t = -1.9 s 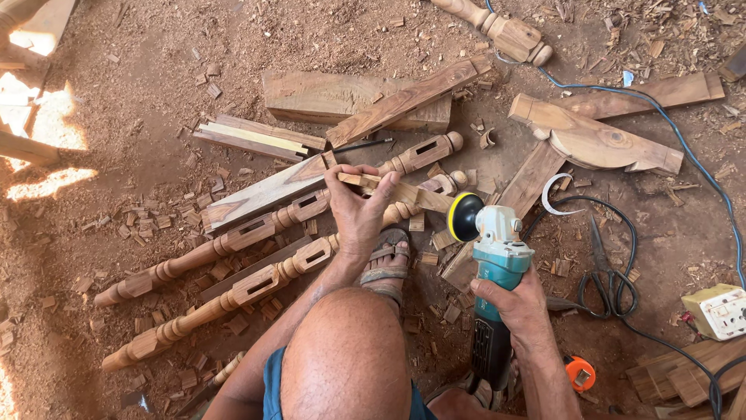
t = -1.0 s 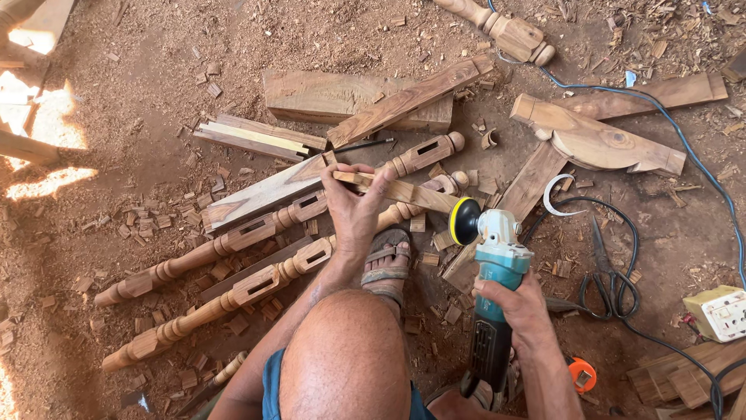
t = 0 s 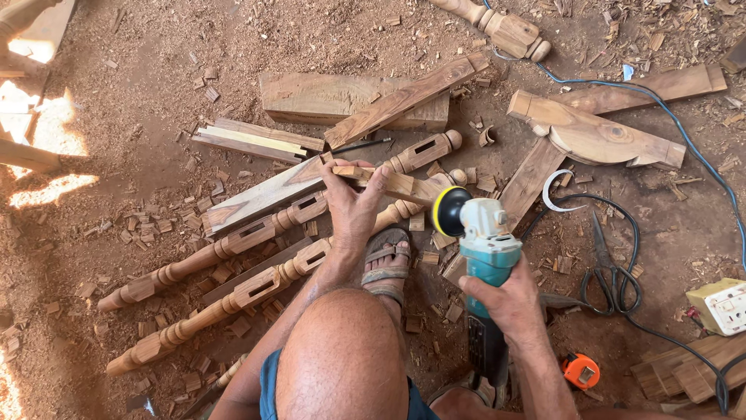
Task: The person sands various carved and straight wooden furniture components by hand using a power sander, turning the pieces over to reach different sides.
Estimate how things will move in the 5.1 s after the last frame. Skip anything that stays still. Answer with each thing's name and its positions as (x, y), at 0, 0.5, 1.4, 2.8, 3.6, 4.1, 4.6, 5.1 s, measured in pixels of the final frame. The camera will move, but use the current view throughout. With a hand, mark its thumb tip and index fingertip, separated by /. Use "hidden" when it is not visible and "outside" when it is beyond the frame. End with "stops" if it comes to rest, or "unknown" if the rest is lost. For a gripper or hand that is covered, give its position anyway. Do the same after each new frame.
teal power sander with yellow disc: (486, 274) (500, 273) (507, 273) (505, 283) (489, 273) (507, 283) (492, 281) (490, 277)
carved arched wooden panel: (394, 184) (394, 186) (402, 183) (409, 190) (408, 193) (404, 195) (398, 192) (392, 193)
left hand: (383, 170)/(352, 163) (373, 168)/(344, 165) (385, 170)/(356, 161) (401, 180)/(368, 166) (409, 188)/(376, 171) (392, 186)/(362, 172) (395, 186)/(364, 170) (384, 187)/(353, 175)
right hand: (463, 282)/(489, 248) (483, 275)/(495, 252) (480, 279)/(510, 246) (479, 287)/(516, 257) (465, 288)/(505, 253) (482, 285)/(497, 255) (466, 289)/(496, 252) (468, 288)/(493, 250)

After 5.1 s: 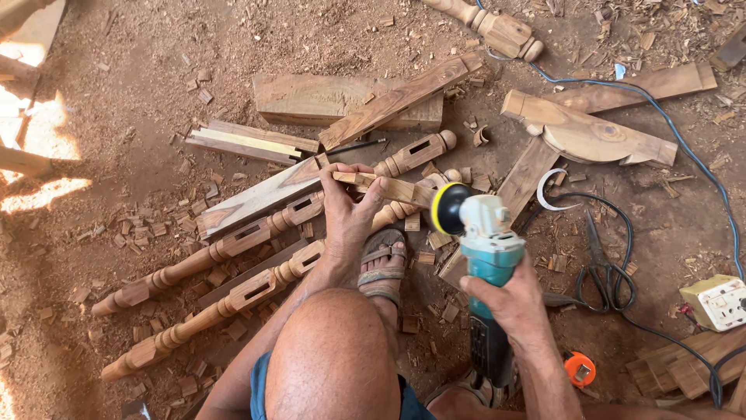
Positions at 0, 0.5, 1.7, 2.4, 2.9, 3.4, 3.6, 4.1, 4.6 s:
teal power sander with yellow disc: (488, 272) (502, 285) (524, 284) (528, 295) (538, 283) (569, 272) (571, 261) (609, 245) (718, 234)
carved arched wooden panel: (392, 188) (380, 194) (381, 200) (390, 195) (403, 189) (401, 205) stops
left hand: (383, 181)/(352, 170) (339, 187)/(322, 178) (309, 218)/(310, 230) (368, 208)/(352, 203) (404, 184)/(396, 172) (385, 231)/(378, 211) (428, 292)/(434, 279) (358, 294)/(351, 279) (354, 237)/(348, 210)
right hand: (467, 283)/(491, 245) (481, 285)/(499, 255) (502, 287)/(517, 267) (507, 289)/(529, 268) (521, 271)/(542, 258) (561, 262)/(566, 253) (565, 253)/(562, 246) (608, 231)/(601, 225) outside

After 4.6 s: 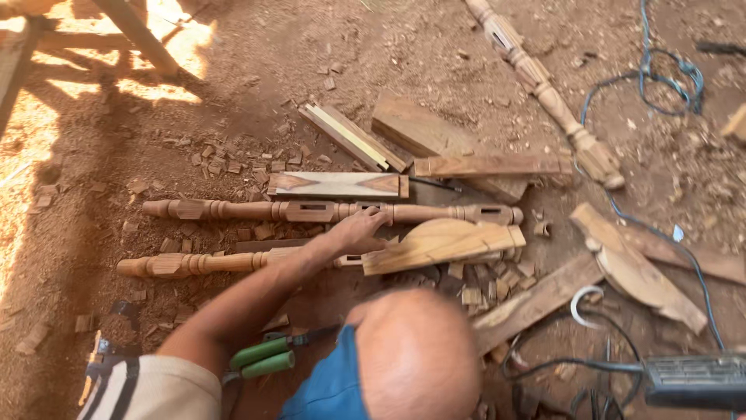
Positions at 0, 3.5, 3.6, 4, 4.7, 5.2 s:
teal power sander with yellow disc: (699, 379) hidden hidden hidden (668, 322) (651, 321)
wooden rail with three mortise slots: (492, 166) (492, 166) (492, 166) (492, 166) (442, 185) (391, 179)
straight brown wooden slat: (365, 139) (334, 158) (351, 165) (387, 210) (389, 219) (393, 221)
bundle of yellow and dark wooden slats: (345, 139) (323, 167) (339, 176) (367, 219) (359, 238) (359, 238)
left hand: (384, 244)/(388, 219) (340, 189)/(347, 154) (353, 198)/(358, 167) (398, 223)/(403, 186) (427, 193)/(436, 182) (388, 224)/(388, 212)

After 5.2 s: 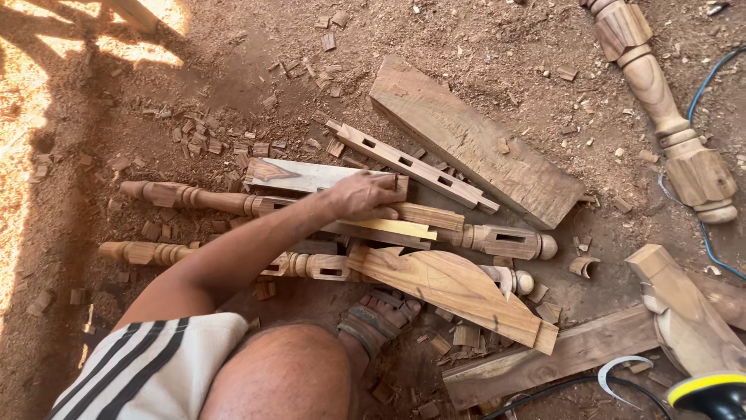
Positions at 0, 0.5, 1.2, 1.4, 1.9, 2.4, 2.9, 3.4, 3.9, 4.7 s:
teal power sander with yellow disc: (713, 397) outside (564, 291) (497, 244) (482, 236) (480, 234) (464, 234) (476, 240) (543, 264) (503, 231)
straight brown wooden slat: (402, 211) (487, 170) (508, 176) (490, 182) (517, 182) (514, 183) (514, 183) (524, 188) (510, 183) (516, 184)
left hand: (396, 215)/(400, 197) (475, 181)/(494, 160) (429, 172)/(433, 152) (428, 172)/(432, 158) (437, 170)/(442, 157) stops
right hand: (550, 369)/(564, 363) (563, 391)/(581, 388) (522, 311)/(544, 288) (467, 248)/(500, 227) (454, 236)/(505, 230) (451, 235)/(503, 228) (440, 236)/(491, 225) (451, 240)/(502, 236) (511, 264)/(569, 258) (478, 237)/(529, 228)

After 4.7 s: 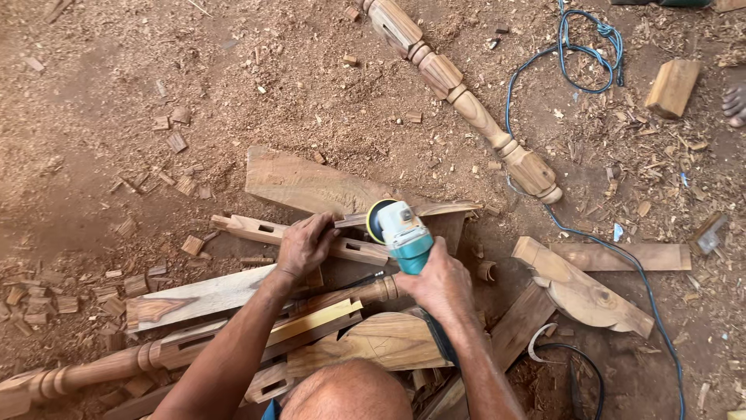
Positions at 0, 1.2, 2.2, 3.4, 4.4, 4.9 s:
teal power sander with yellow disc: (414, 262) (439, 255) (413, 266) (496, 268) (543, 300) (536, 307)
straight brown wooden slat: (402, 215) (388, 205) (401, 212) (401, 210) (414, 207) (417, 212)
left hand: (336, 229)/(333, 217) (345, 225)/(337, 196) (341, 227)/(344, 207) (340, 223)/(341, 203) (393, 226)/(412, 205) (396, 204)/(426, 192)
right hand: (398, 278)/(430, 249) (417, 267)/(452, 237) (398, 279)/(434, 249) (469, 269)/(491, 249) (520, 298)/(533, 279) (512, 308)/(527, 285)

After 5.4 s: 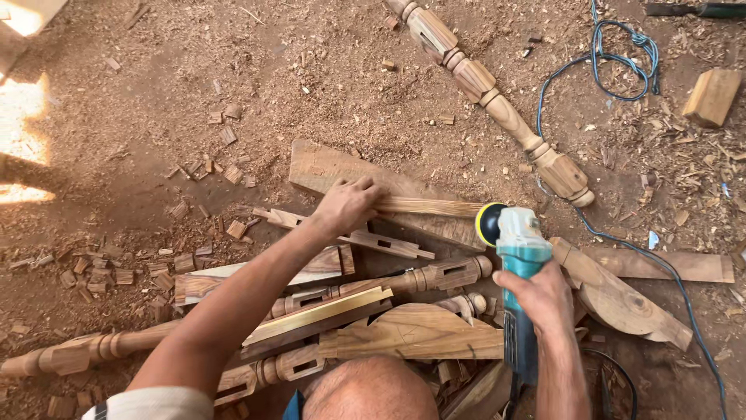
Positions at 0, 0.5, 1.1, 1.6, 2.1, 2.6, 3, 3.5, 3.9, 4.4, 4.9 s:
teal power sander with yellow disc: (520, 273) (447, 255) (455, 256) (507, 262) (504, 271) (531, 282) (463, 259) (497, 268) (468, 266) (517, 281) (550, 308)
straight brown wooden slat: (434, 207) (419, 207) (415, 209) (422, 207) (422, 211) (422, 208) (414, 207) (417, 208) (417, 208) (421, 211) (424, 207)
left hand: (378, 216)/(386, 190) (366, 213)/(368, 193) (364, 214)/(368, 192) (364, 213)/(368, 190) (364, 213)/(366, 191) (367, 209)/(368, 190) (369, 213)/(369, 192) (368, 214)/(366, 194) (367, 212)/(365, 193) (366, 214)/(364, 193) (444, 219)/(441, 201)
right hand: (497, 273)/(511, 253) (428, 266)/(463, 245) (438, 267)/(472, 247) (478, 265)/(507, 245) (481, 275)/(502, 258) (507, 283)/(526, 266) (441, 269)/(476, 250) (470, 273)/(500, 253) (447, 273)/(482, 258) (490, 280)/(509, 263) (529, 298)/(541, 283)

